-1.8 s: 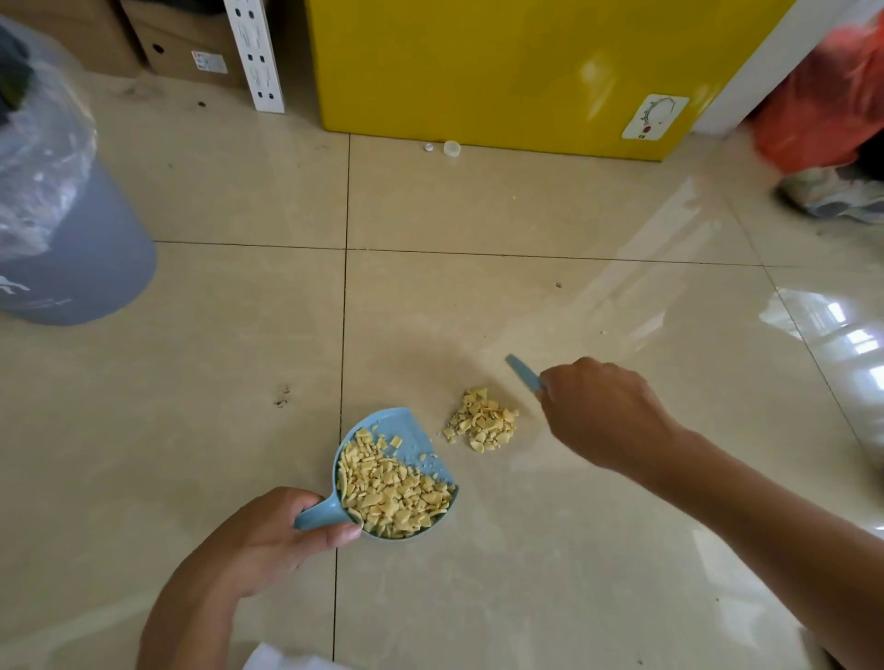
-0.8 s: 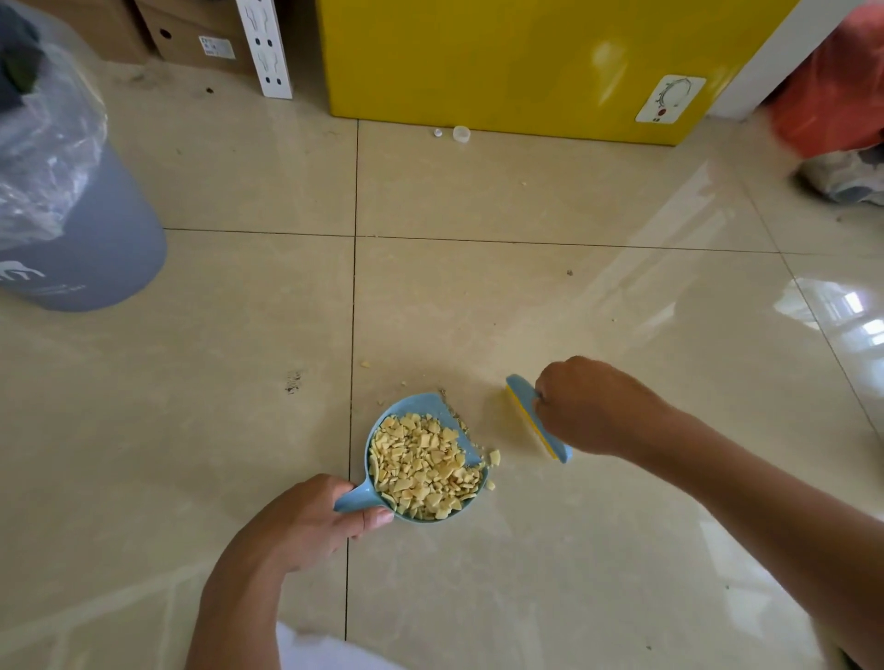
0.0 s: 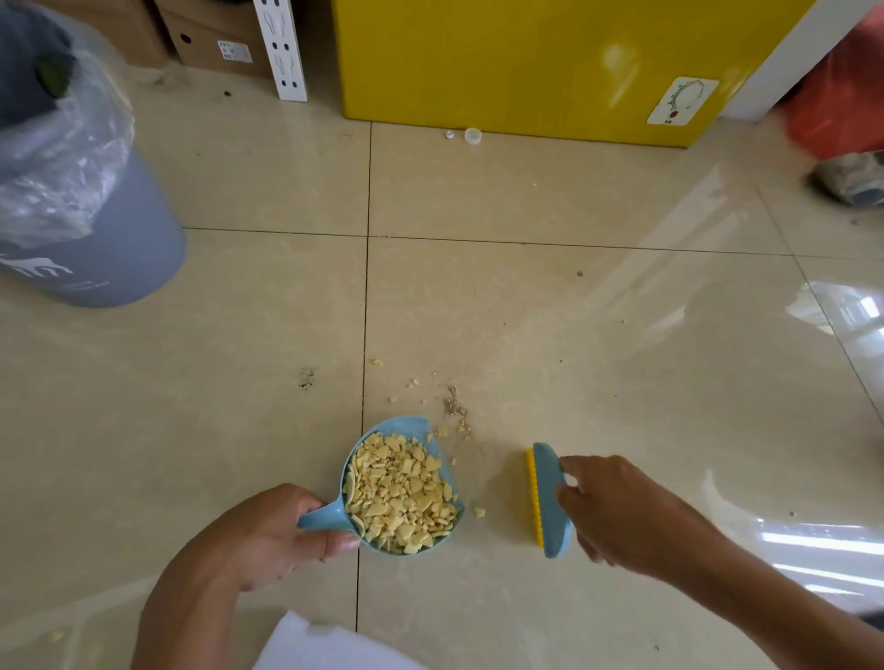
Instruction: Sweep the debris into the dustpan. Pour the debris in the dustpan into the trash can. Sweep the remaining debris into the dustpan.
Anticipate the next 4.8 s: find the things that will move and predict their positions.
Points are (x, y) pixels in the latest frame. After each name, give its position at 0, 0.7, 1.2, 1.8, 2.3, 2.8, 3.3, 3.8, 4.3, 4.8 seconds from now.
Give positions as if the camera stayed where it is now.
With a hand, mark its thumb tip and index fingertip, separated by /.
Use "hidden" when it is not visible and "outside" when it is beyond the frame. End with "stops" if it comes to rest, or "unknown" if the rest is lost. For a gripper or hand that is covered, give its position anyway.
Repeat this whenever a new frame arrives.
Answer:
small blue dustpan: (401, 486) (419, 512) (163, 391) outside outside outside (153, 277) (234, 371) (308, 404) (359, 435)
blue hand brush with yellow bristles: (548, 500) (498, 442) (372, 344) outside outside outside (370, 226) (399, 403) (464, 357) (483, 409)
yellow chip debris: (399, 493) (421, 515) (253, 415) outside (178, 269) (327, 358) (447, 428) stops
left hand: (360, 535)/(324, 558) (371, 572)/(346, 590) (70, 522)/(40, 559) outside outside outside (161, 340)/(122, 405) (246, 443)/(221, 494) (324, 471)/(316, 512) (347, 508)/(329, 543)
right hand: (577, 489)/(578, 512) (537, 424)/(505, 424) (447, 329)/(394, 340) outside outside (11, 32)/outside (417, 239)/(394, 229) (435, 420)/(407, 400) (493, 373)/(476, 365) (517, 423)/(503, 420)

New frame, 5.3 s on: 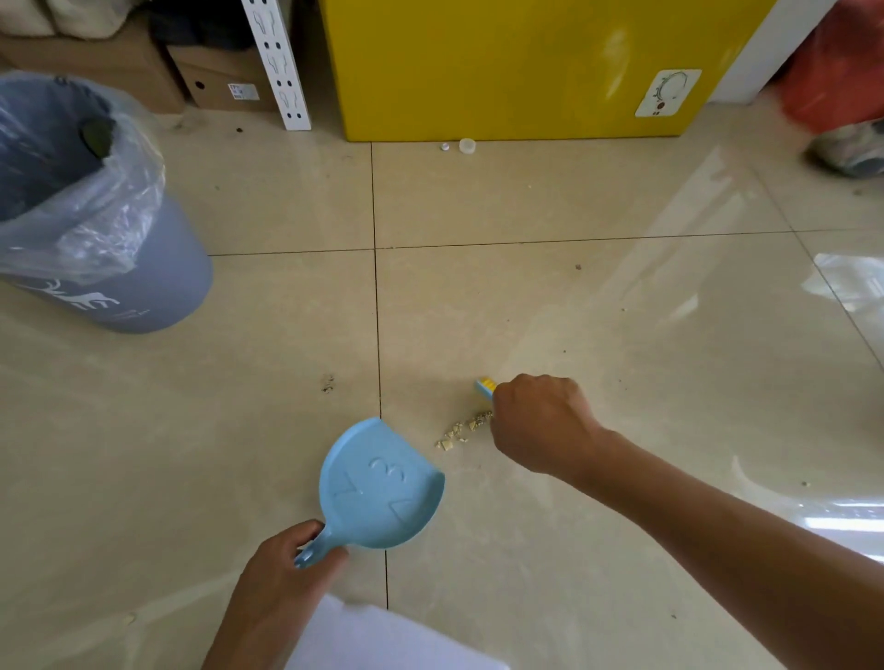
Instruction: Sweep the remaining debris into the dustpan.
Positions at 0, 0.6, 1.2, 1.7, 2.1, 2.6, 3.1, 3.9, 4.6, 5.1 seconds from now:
small blue dustpan: (378, 486) (431, 491) (417, 499) (410, 497) (410, 513) (406, 522) (400, 529) (322, 561) (406, 498) (429, 470)
blue hand brush with yellow bristles: (488, 388) (462, 456) (451, 465) (457, 426) (458, 444) (444, 487) (443, 505) (435, 559) (496, 364) (446, 406)
yellow chip debris: (463, 430) (434, 473) (428, 484) (416, 484) (419, 498) (414, 504) (411, 509) (342, 534) (413, 479) (434, 456)
left hand: (336, 550)/(316, 571) (385, 535)/(371, 549) (369, 553)/(358, 570) (366, 548)/(355, 568) (361, 570)/(340, 572) (354, 572)/(345, 578) (345, 575)/(331, 588) (265, 664)/(278, 634) (367, 568)/(366, 577) (400, 524)/(394, 541)
right hand: (509, 405)/(517, 418) (466, 430)/(489, 441) (448, 437)/(475, 446) (462, 421)/(483, 429) (473, 419)/(502, 430) (446, 456)/(464, 464) (433, 472)/(457, 477) (425, 523)/(436, 515) (510, 334)/(519, 338) (453, 411)/(462, 416)

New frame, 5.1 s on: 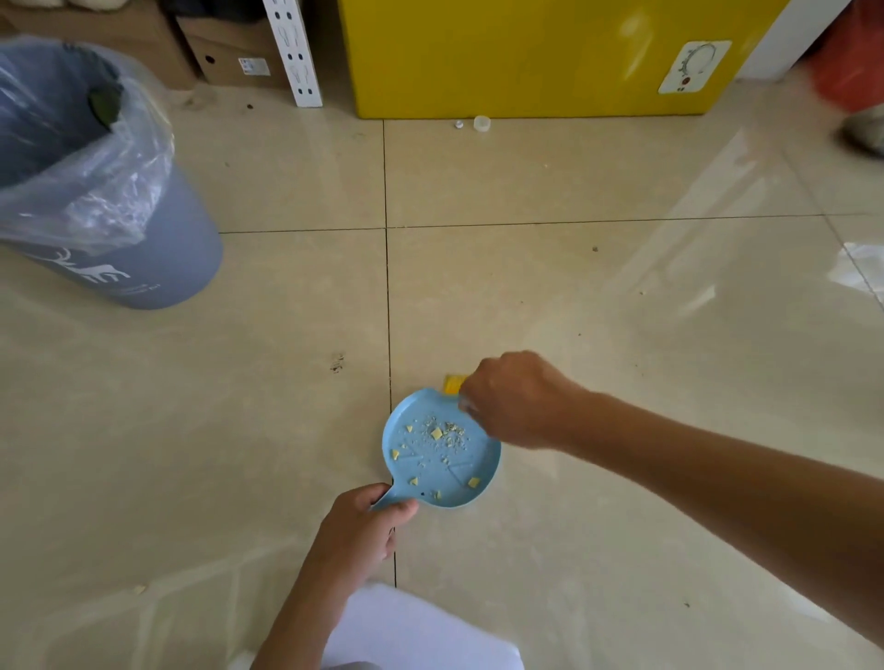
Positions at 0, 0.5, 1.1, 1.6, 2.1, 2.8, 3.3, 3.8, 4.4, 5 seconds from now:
small blue dustpan: (439, 450) (434, 453) (428, 471) (421, 480) (371, 471) (412, 486) (443, 496) (441, 499) (323, 523) outside
blue hand brush with yellow bristles: (457, 385) (470, 401) (471, 399) (477, 382) (500, 400) (508, 371) (483, 429) (493, 423) (437, 445) (153, 319)
yellow chip debris: (443, 439) (436, 442) (426, 464) (419, 475) (374, 462) (413, 481) (440, 487) (439, 492) (322, 518) outside
left hand: (409, 503)/(403, 520) (404, 507)/(402, 516) (397, 530)/(381, 547) (383, 540)/(371, 557) (332, 540)/(336, 543) (369, 549)/(362, 560) (398, 551)/(399, 555) (396, 558)/(399, 559) (283, 617)/(292, 610) outside
right hand: (464, 390)/(474, 396) (462, 397)/(487, 419) (475, 368)/(501, 393) (491, 374)/(514, 399) (510, 361)/(516, 378) (521, 335)/(530, 347) (483, 399)/(500, 418) (496, 399)/(514, 419) (460, 401)/(452, 415) (196, 245)/(218, 296)

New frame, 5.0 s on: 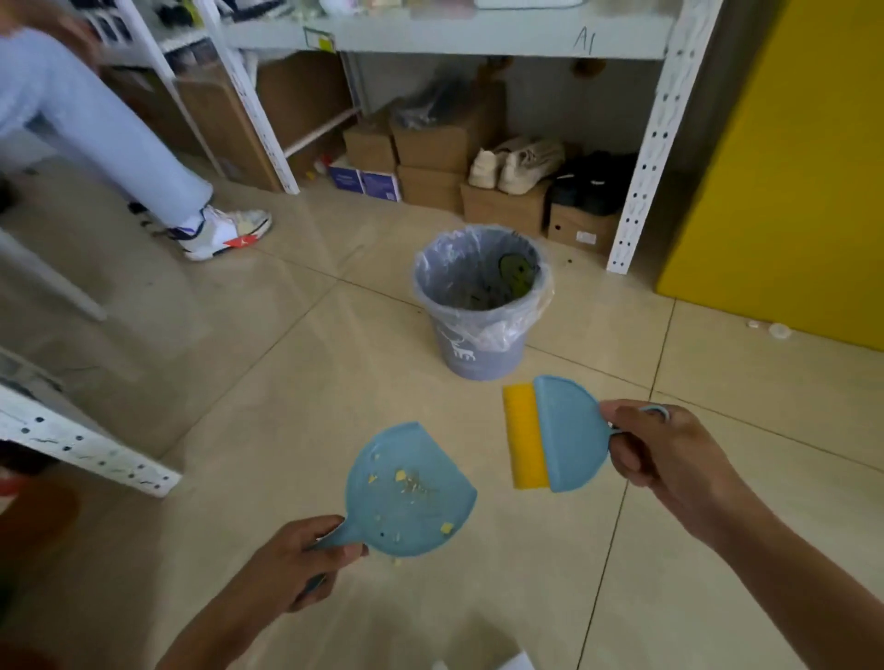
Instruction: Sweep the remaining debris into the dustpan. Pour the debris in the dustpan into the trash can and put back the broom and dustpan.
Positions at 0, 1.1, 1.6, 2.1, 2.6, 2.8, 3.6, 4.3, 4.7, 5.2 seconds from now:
small blue dustpan: (406, 492) (347, 626) (393, 482) (465, 268) (464, 266) (473, 261) (460, 266) (469, 267) (432, 406) (445, 419)
blue hand brush with yellow bristles: (557, 434) (401, 545) (433, 347) (556, 249) (561, 274) (551, 250) (496, 277) (508, 259) (453, 407) (459, 421)
yellow chip debris: (409, 485) (349, 621) (395, 475) hidden hidden hidden hidden hidden hidden hidden
left hand: (359, 551)/(362, 555) outside (361, 547)/(371, 553) (444, 273)/(441, 287) (457, 265)/(446, 239) (459, 271)/(446, 249) (458, 292)/(445, 293) (466, 302)/(453, 318) (427, 466)/(412, 471) (432, 451)/(419, 449)
right hand: (605, 411)/(592, 436) (401, 512)/(422, 531) (458, 303)/(475, 320) (595, 248)/(583, 255) (594, 272)/(580, 278) (580, 269)/(564, 269) (511, 297)/(507, 315) (523, 289)/(511, 312) (491, 425)/(501, 446) (480, 451)/(477, 458)

